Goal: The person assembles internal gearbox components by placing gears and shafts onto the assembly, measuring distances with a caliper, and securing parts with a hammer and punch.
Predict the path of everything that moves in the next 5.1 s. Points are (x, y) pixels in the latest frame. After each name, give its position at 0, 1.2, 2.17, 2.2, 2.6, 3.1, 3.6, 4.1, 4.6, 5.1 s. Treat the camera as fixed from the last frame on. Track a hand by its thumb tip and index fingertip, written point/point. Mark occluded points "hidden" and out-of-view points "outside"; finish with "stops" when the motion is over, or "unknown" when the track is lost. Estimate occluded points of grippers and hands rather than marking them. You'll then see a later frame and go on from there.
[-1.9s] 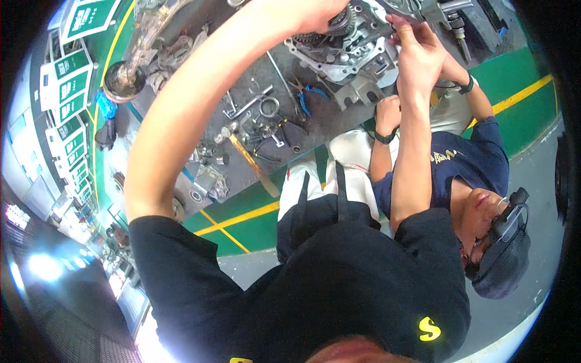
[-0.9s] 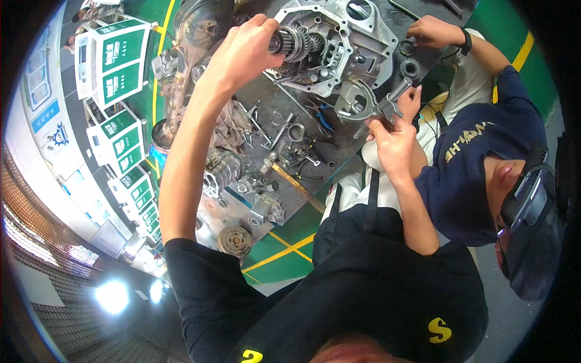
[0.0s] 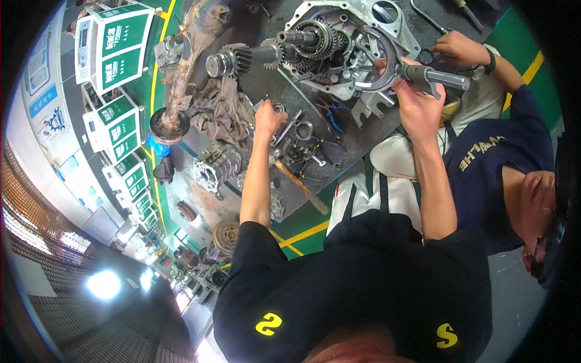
metal shift fork with rod: (401, 71) (365, 36) (345, 26) (345, 26) (339, 30) (344, 30) (354, 32) (353, 25) (355, 21) (359, 23)
small toothed synchronizer hub: (278, 109) (284, 94) stops
large steel synchronizer sleeve ring: (314, 40) (328, 30) (318, 31) (318, 31) (315, 33) (317, 35) (320, 36) (324, 37) hidden hidden
left hand: (284, 115)/(272, 104) (303, 56)/(306, 15) (300, 43)/(298, 13) (299, 44)/(296, 16) (297, 52)/(296, 19) (295, 52)/(306, 9) (310, 44)/outside (322, 23)/(322, 6) (326, 24)/(324, 3) (331, 30)/(328, 4)
right hand: (391, 75)/(387, 63) (357, 48)/(360, 32) (346, 39)/(349, 20) (345, 40)/(349, 20) (344, 39)/(345, 20) (349, 42)/(348, 27) (346, 40)/(353, 21) (347, 38)/(355, 27) (343, 38)/(359, 25) (353, 42)/(364, 26)

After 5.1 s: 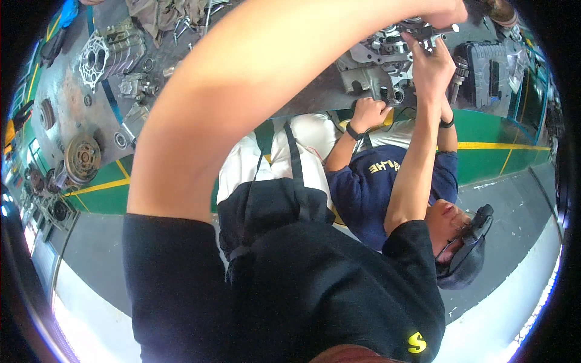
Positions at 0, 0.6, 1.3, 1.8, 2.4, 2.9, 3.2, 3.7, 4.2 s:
metal shift fork with rod: (425, 34) (434, 25) (432, 30) (432, 30) (437, 28) (435, 29) (437, 26) (432, 27) (430, 31)
left hand: (444, 31)/(454, 20) (385, 12)/(382, 20) (397, 18)/(381, 17) (388, 74)/(380, 68) (351, 72)/(348, 60) (367, 48)/(362, 22) (399, 41)/(372, 4) (397, 52)/(373, 8) (390, 56)/(371, 7)
right hand: (406, 35)/(422, 37) (427, 29)/(438, 30) (420, 39)/(433, 32) (424, 36)/(431, 35) (424, 39)/(436, 33) (415, 46)/(441, 36) (419, 55)/outside (410, 47)/outside (392, 36)/(423, 1)

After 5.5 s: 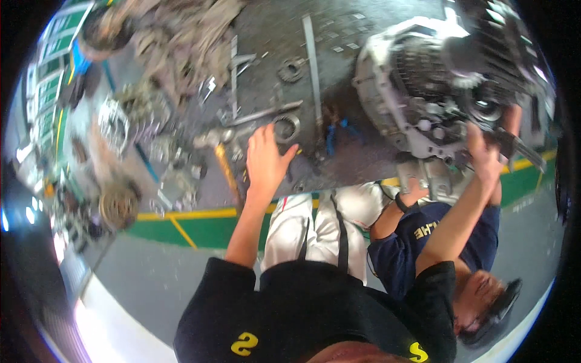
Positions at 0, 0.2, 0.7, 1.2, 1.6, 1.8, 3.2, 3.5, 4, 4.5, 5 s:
metal shift fork with rod: (501, 140) (507, 142) (512, 137) (512, 137) (512, 137) (512, 137) (493, 126) (491, 122) (498, 135) (500, 140) (502, 144)
small toothed synchronizer hub: (291, 70) (291, 70) (291, 70) (296, 66) (493, 192) (525, 103) hidden (469, 79) (475, 87) (474, 89) (486, 96)
large steel synchronizer sleeve ring: (481, 102) (481, 103) (486, 100) (486, 100) (486, 100) (486, 100) hidden (467, 84) (472, 91) (471, 95) (480, 102)
left hand: (292, 145)/(271, 125) (299, 134)/(272, 119) (256, 142)/(246, 134) (298, 78)/(296, 52) (470, 187)/(542, 169) (519, 121)/(552, 125) (514, 146)/(523, 125) (441, 181)/(478, 187) (451, 153)/(436, 79) (455, 153)/(438, 79) (462, 170)/(445, 91)
right hand: (466, 118)/(506, 83) (454, 117)/(505, 80) (475, 171)/(509, 167) (438, 184)/(473, 174) (452, 167)/(498, 161) (443, 172)/(485, 162) (462, 126)/(506, 69) (458, 119)/(496, 59) (459, 119)/(495, 64) (508, 180)/(521, 84) (491, 125)/(496, 54)

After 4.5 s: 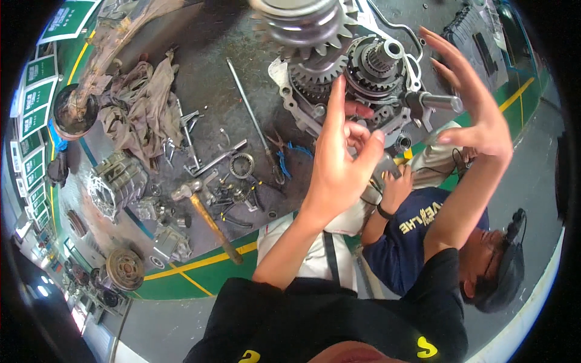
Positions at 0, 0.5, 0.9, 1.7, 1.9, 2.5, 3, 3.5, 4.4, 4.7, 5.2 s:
small toothed synchronizer hub: (374, 67) (391, 66) (392, 68) (395, 73) (397, 74) (394, 72) (396, 72) (387, 72) (387, 79) (388, 83) (384, 78)
large steel synchronizer sleeve ring: (373, 74) (385, 76) (388, 80) (384, 80) (384, 81) (382, 80) (382, 80) (377, 79) (374, 82) stops
left hand: (378, 137)/(334, 77) (385, 151)/(345, 85) (390, 153)/(351, 84) (390, 156)/(350, 86) (388, 157)/(350, 86) (388, 154)/(350, 85) (377, 152)/(351, 86) (378, 149)/(350, 84) (367, 138)/(355, 79) (369, 136)/(355, 80) (381, 111)/(361, 80)
right hand: (439, 139)/(426, 31) (410, 92)/(383, 18) (431, 90)/(410, 36) (420, 85)/(388, 67) (432, 99)/(409, 68) (424, 87)/(394, 57) (427, 92)/(410, 55) (413, 101)/(392, 42) (412, 80)/(385, 16) (409, 83)/(388, 23) (405, 95)/(383, 41)

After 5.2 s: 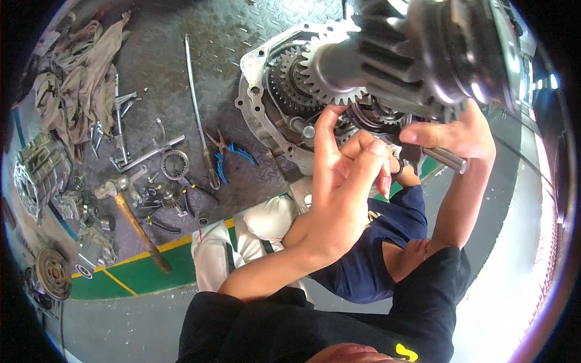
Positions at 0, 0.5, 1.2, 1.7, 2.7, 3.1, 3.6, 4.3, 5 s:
small toothed synchronizer hub: (386, 111) (388, 102) (388, 92) (382, 85) (377, 83) hidden hidden hidden hidden
long screwdriver: (198, 114) (198, 114) (198, 114) (198, 114) (198, 114) (198, 114) (202, 117) (309, 209) (382, 100)
left hand: (374, 145)/(353, 101) (371, 154)/(351, 100) (290, 229)/(279, 189) (245, 241)/(234, 207) (203, 258)/(190, 229) (173, 266)/(162, 243) (143, 238)/(137, 228) (134, 260)/(133, 254) (136, 255)/(134, 246)
right hand: (398, 131)/(403, 75) (392, 131)/(392, 75) (398, 119)/(383, 59) (393, 118)/(393, 68) (389, 115)/(375, 57) (415, 86)/(404, 44) (209, 172)/(219, 155) (248, 263)/(255, 255) (347, 140)/(345, 144)

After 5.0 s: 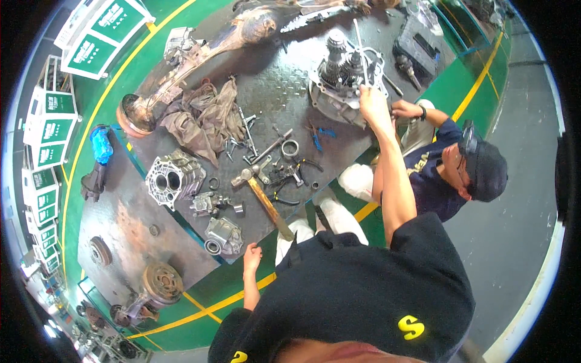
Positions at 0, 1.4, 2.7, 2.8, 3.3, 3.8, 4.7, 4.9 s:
long screwdriver: (364, 65) (379, 54) (358, 56) (359, 61) (369, 46) (371, 45) (361, 57) (360, 62)
left hand: (259, 248)/(255, 243) (257, 251)/(254, 246) (243, 249)/(240, 244) (243, 250)/(240, 245) (247, 245)/(244, 239) (249, 247)/(246, 241) stops
right hand: (359, 85)/(365, 92) (363, 73)/(371, 79) (356, 76)/(363, 83) (345, 80)/(353, 85) (368, 77)/(366, 83) (368, 78)/(366, 85) (360, 83)/(357, 95) (355, 82)/(353, 95)

